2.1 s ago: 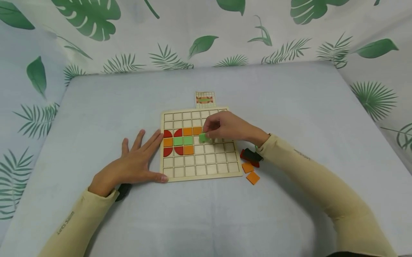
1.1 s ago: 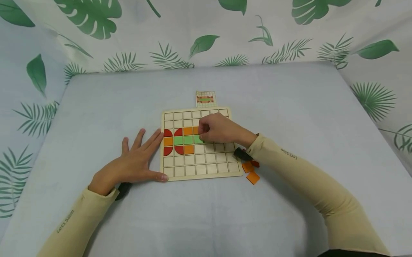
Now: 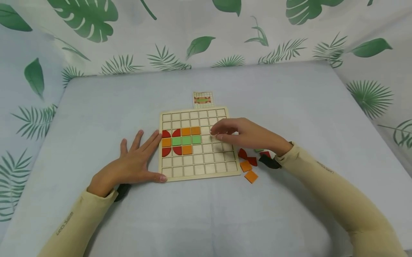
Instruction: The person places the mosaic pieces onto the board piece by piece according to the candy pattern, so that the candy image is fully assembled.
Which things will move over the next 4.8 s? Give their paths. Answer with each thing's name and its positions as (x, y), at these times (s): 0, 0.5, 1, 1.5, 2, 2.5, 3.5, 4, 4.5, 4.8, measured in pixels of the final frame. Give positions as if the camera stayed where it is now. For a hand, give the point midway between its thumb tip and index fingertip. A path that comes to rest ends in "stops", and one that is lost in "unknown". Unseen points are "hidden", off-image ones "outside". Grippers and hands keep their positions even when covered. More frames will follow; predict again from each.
orange square tile: (246, 166) (246, 166) (246, 166) (245, 164) (235, 155) (219, 151) (199, 148) stops
right hand: (222, 136) (247, 150) (253, 166) (252, 164) (242, 154) (229, 149) (208, 145) (206, 147) (214, 148) (232, 145)

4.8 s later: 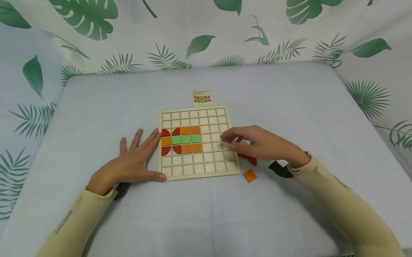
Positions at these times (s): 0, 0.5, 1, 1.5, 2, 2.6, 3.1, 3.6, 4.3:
red quarter-circle tile: (242, 155) (242, 153) (240, 150) (224, 116) (206, 121) (204, 129) stops
right hand: (232, 144) (249, 152) (248, 150) (232, 116) (214, 120) (212, 127) (211, 128) (222, 117) (253, 128)

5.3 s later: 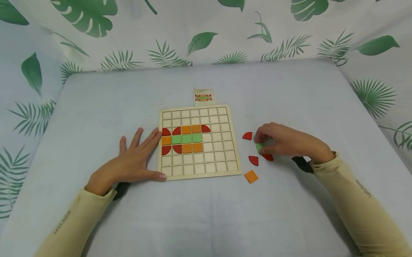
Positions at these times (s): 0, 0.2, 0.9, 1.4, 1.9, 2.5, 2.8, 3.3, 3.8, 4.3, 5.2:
green square tile: (260, 147) (261, 148) (250, 127) (227, 119) (212, 133) (207, 137) stops
red quarter-circle tile: (254, 160) (254, 160) (254, 160) (254, 160) (254, 160) (254, 160) (254, 160) (254, 160) (254, 160) (254, 160) (247, 149)
right hand: (266, 149) (266, 150) (256, 125) (237, 118) (221, 132) (216, 135) (214, 136) (216, 137) (224, 134) (258, 151) (258, 149)

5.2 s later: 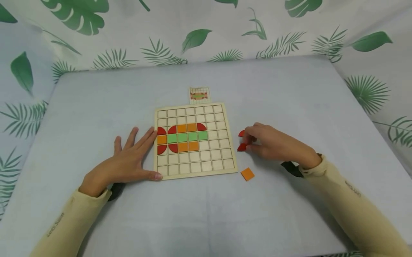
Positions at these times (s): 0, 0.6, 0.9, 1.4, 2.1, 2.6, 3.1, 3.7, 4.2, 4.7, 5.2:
red quarter-circle tile: (243, 147) (223, 126) (211, 126) (205, 143) stops
red quarter-circle tile: (242, 134) (242, 134) (242, 134) (242, 134) (242, 134) (242, 134) (243, 133) (244, 133) (241, 123) (225, 114) (214, 124)
right hand: (253, 147) (232, 124) (220, 125) (214, 140) (210, 144) (215, 145) (227, 129) (248, 133) (247, 125) (231, 114) (220, 123)

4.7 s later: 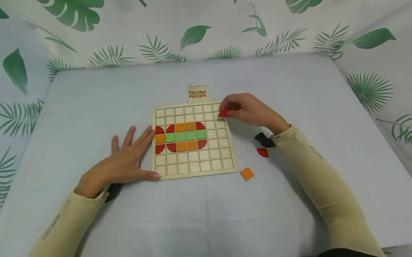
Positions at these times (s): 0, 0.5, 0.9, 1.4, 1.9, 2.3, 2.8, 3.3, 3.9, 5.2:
red quarter-circle tile: (224, 114) (212, 124) stops
orange square tile: (247, 173) (247, 173) (247, 173) (247, 173) (247, 173) (247, 173) (247, 174) (243, 174) (220, 142) (213, 133)
right hand: (230, 113) (219, 122) (218, 124) (219, 126) (220, 129) (239, 142) (256, 176) (252, 171) (229, 140) (221, 132)

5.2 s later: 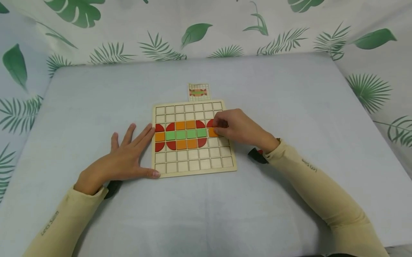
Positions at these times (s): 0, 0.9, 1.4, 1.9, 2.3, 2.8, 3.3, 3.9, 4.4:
red quarter-circle tile: (261, 153) (261, 153) (261, 153) (261, 153) (261, 153) (259, 149) (241, 132) (215, 139) (214, 142)
right hand: (222, 131) (222, 138) (240, 138) (261, 141) (265, 148) (268, 151) (249, 132) (225, 138) (223, 141)

